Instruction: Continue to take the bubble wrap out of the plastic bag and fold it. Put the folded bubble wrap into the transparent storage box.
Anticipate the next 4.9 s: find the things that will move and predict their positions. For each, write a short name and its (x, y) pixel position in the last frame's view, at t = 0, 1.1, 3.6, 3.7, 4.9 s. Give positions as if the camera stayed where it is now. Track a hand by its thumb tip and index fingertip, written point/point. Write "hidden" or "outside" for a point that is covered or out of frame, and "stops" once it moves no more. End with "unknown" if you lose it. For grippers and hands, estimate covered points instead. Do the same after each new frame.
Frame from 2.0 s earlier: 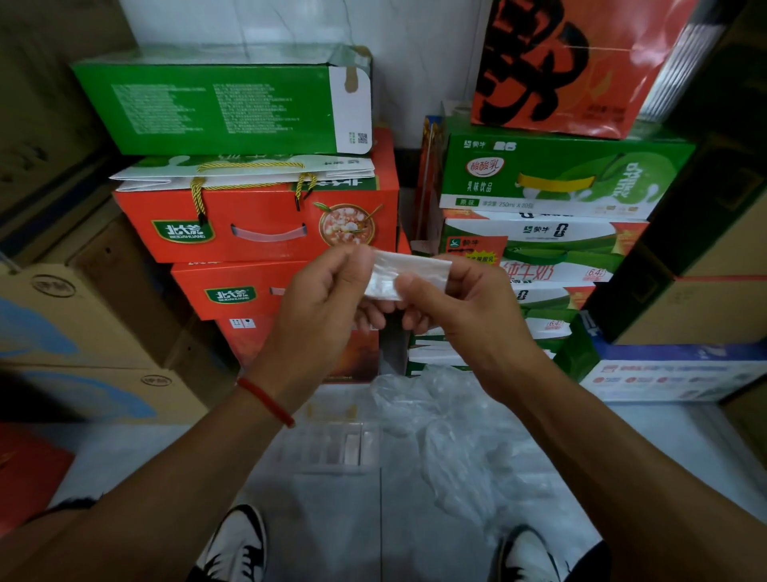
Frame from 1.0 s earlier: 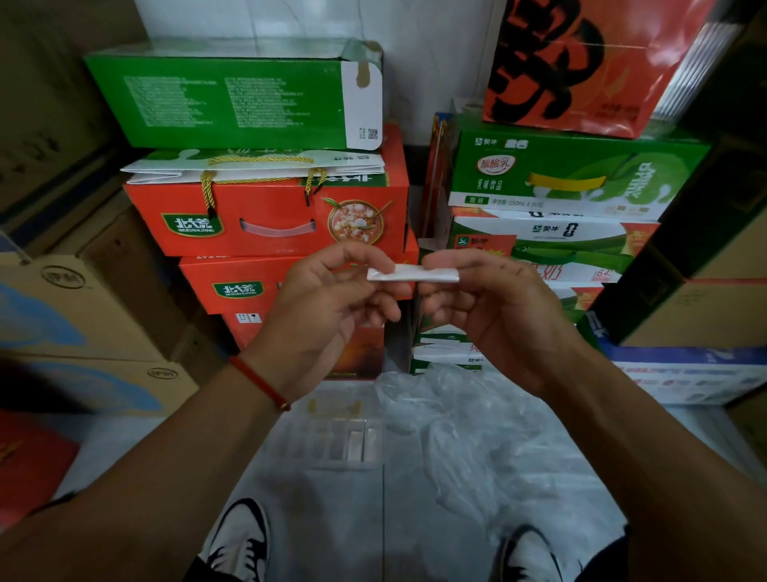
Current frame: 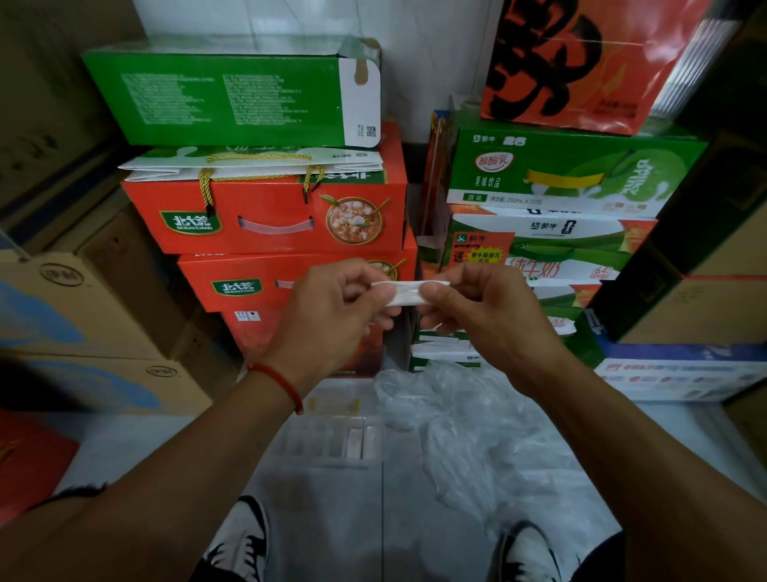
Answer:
small folded white plastic wrap: (409, 293) (404, 293) (351, 437) (350, 436) (372, 442)
right hand: (428, 291)/(427, 295) (428, 288)/(423, 297) (354, 445)/(357, 429) (351, 441)/(354, 428) (459, 510)/(452, 500)

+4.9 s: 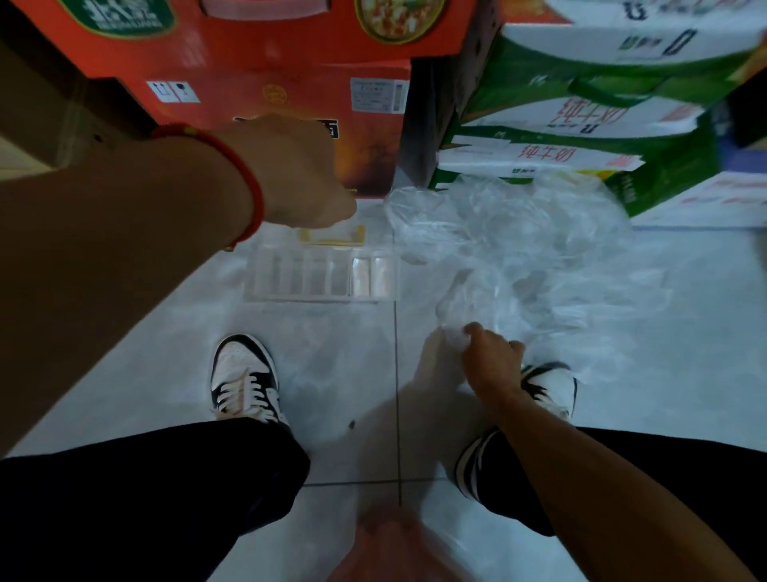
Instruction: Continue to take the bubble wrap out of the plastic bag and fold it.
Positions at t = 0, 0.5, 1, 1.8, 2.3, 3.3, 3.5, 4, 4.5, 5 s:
clear plastic bag with handles: (477, 307) (511, 273) (566, 207) (597, 73) (575, 71) (524, 35) outside (594, 28) (562, 69) (537, 133)
right hand: (479, 344)/(471, 333) (551, 267)/(535, 288) outside outside outside outside outside outside outside (740, 33)/outside

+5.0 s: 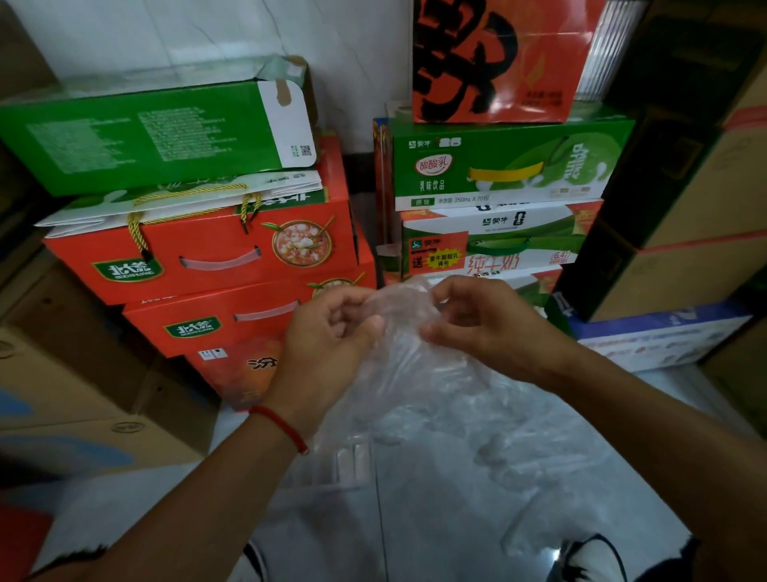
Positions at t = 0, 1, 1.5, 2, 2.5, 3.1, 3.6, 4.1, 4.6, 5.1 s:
clear plastic bag with handles: (398, 358) (386, 357) (394, 343) (393, 357) (397, 359) (362, 353) (361, 359) (360, 340) (354, 332) (366, 331)
left hand: (379, 321)/(384, 300) (334, 283)/(333, 268) (310, 266)/(327, 276) (311, 271)/(314, 272) (360, 293)/(369, 299) (299, 263)/(311, 271) (287, 267)/(297, 289) (270, 258)/(281, 279) (246, 253)/(262, 276) (270, 249)/(277, 270)
right hand: (418, 333)/(422, 313) (431, 303)/(438, 319) (460, 263)/(466, 276) (438, 276)/(447, 277) (476, 256)/(450, 285) (469, 275)/(458, 358) (476, 310)/(486, 368) (488, 288)/(498, 348) (494, 302)/(491, 283) (516, 272)/(511, 279)

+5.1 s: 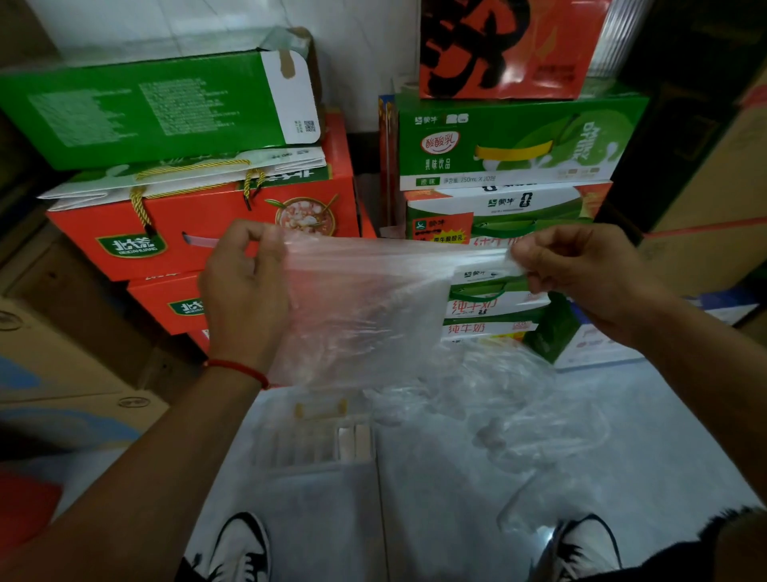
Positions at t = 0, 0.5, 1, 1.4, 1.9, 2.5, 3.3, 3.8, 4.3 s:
clear plastic bag with handles: (369, 307) (357, 306) (377, 318) (392, 336) (378, 326) (365, 346) (337, 348) (351, 354) (352, 319)
left hand: (273, 222)/(280, 244) (276, 276)/(291, 283) (356, 329)/(368, 268) (316, 261)/(321, 270) (296, 250)/(307, 262) (297, 254)/(301, 272) (272, 238)/(266, 283) (245, 228)/(241, 285) (237, 225)/(248, 276)
right hand: (521, 250)/(516, 257) (360, 400)/(361, 303) (402, 330)/(399, 308) (459, 247)/(430, 280) (502, 239)/(476, 292) (480, 291)/(500, 335) (437, 392)/(466, 430) (481, 322)/(485, 346) (494, 280)/(489, 284)

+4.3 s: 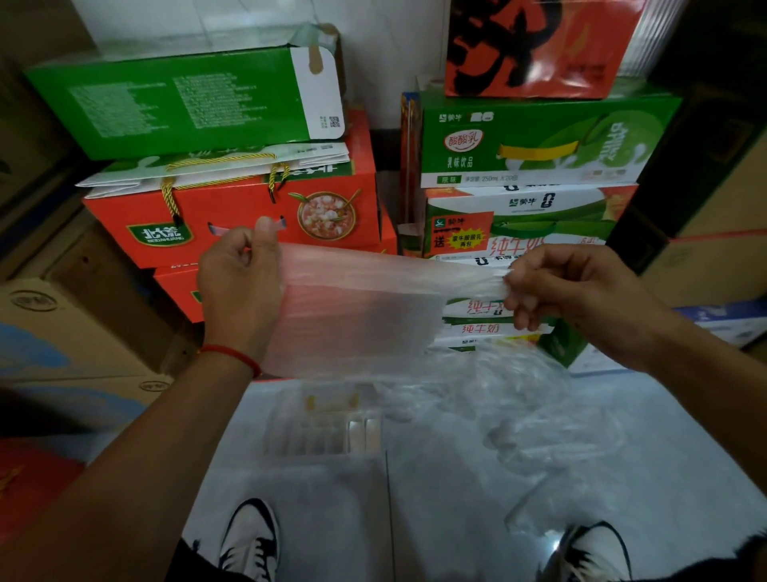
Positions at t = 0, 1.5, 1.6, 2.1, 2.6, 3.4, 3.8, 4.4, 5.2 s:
clear plastic bag with handles: (372, 312) (391, 356) (400, 352) (447, 303) (411, 311) (417, 290) (417, 287) (419, 278) (433, 334)
left hand: (264, 216)/(272, 267) (372, 244)/(364, 269) (363, 250)/(369, 271) (386, 313)/(393, 320) (341, 284)/(348, 289) (348, 279)/(355, 260) (345, 263)/(349, 251) (355, 275)/(356, 265) (359, 285)/(363, 281)
right hand: (515, 278)/(509, 283) (392, 300)/(412, 317) (407, 283)/(424, 303) (496, 212)/(487, 240) (466, 279)/(465, 291) (491, 257)/(483, 252) (485, 267)/(481, 246) (492, 261)/(496, 257) (478, 273)/(483, 283)

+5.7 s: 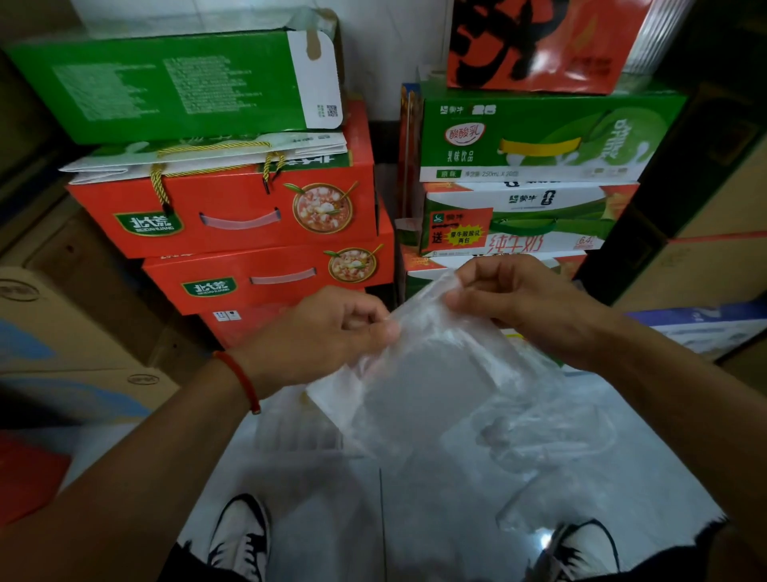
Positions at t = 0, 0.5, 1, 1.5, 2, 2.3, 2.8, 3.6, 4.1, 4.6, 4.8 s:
clear plastic bag with handles: (419, 374) (400, 331) (394, 302) (406, 300) (407, 311) (419, 361) (446, 319) (437, 338) (441, 315) (431, 304) (415, 292)
left hand: (404, 323)/(395, 344) (367, 286)/(371, 308) (341, 264)/(351, 288) (354, 280)/(354, 258) (363, 289)/(359, 287) (400, 323)/(400, 320) (400, 336)/(406, 322) (394, 311)/(398, 307) (413, 333)/(417, 327) (399, 310)/(401, 312) (384, 302)/(385, 300)
right hand: (448, 298)/(448, 301) (452, 301)/(442, 313) (445, 281)/(464, 238) (450, 275)/(452, 253) (455, 278)/(459, 284) (406, 329)/(404, 310) (432, 301)/(437, 292) (429, 308)/(423, 288) (431, 275)/(433, 276) (417, 303)/(416, 293) (432, 293)/(413, 288)

